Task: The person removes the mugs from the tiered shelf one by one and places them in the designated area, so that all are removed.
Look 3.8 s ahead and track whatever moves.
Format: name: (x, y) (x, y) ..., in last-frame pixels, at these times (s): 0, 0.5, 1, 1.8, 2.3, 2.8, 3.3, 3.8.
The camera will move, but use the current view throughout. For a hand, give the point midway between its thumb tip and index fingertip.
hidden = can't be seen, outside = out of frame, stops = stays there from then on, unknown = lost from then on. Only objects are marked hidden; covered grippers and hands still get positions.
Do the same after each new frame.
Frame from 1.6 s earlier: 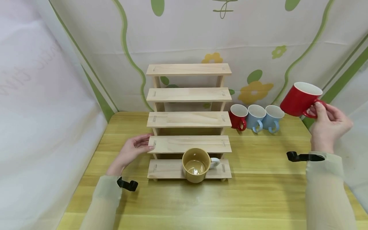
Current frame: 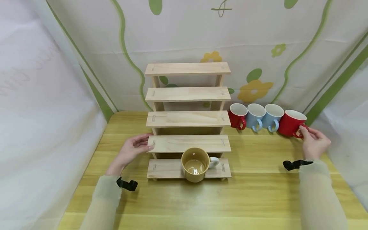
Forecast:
right hand: (306, 126) (301, 130) (299, 126) (288, 102) (261, 113) (228, 145) (214, 162) (211, 162)

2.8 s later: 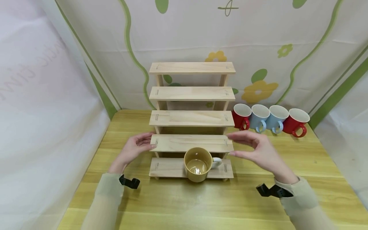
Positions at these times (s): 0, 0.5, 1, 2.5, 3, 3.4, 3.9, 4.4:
mustard yellow mug with white handle: (198, 164) (198, 164) (198, 164) (200, 162) (221, 139) (254, 119) (270, 118) hidden
right hand: (232, 146) (217, 162) (214, 162) (218, 162) (242, 144) (276, 127) (287, 129) unknown

